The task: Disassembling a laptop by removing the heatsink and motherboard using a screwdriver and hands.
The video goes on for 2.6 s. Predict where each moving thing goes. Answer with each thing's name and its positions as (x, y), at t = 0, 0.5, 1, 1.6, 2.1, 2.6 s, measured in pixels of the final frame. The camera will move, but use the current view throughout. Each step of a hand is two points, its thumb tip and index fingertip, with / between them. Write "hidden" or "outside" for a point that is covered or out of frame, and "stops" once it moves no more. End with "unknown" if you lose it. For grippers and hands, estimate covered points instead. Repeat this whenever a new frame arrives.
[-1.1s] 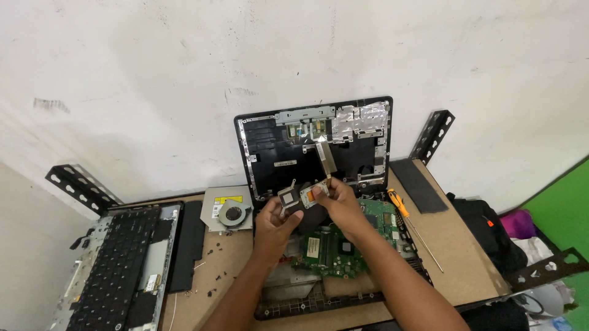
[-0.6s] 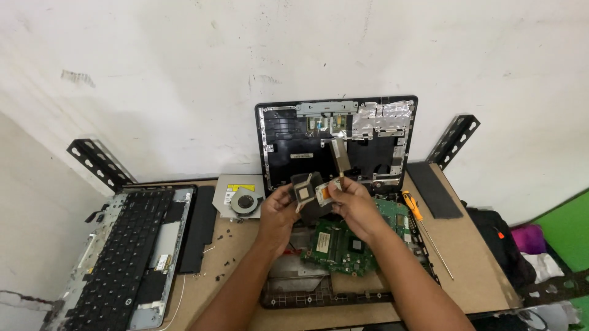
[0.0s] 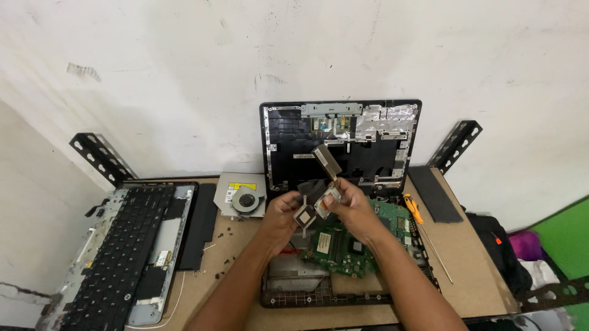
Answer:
metal heatsink with copper plate: (326, 198) (322, 200) (331, 194) (328, 198) (322, 196) (307, 183)
dark grey cloth: (311, 190) (308, 194) (319, 188) (317, 191) (316, 184) (341, 184)
left hand: (306, 208)/(308, 197) (307, 207)/(311, 200) (306, 194)/(312, 203) (320, 203)/(325, 213) (312, 199)/(317, 203) (297, 190)/(302, 191)
right hand: (321, 195)/(325, 191) (316, 203)/(319, 182) (327, 194)/(334, 180) (321, 197)/(321, 181) (321, 196)/(328, 170) (333, 184)/(344, 169)

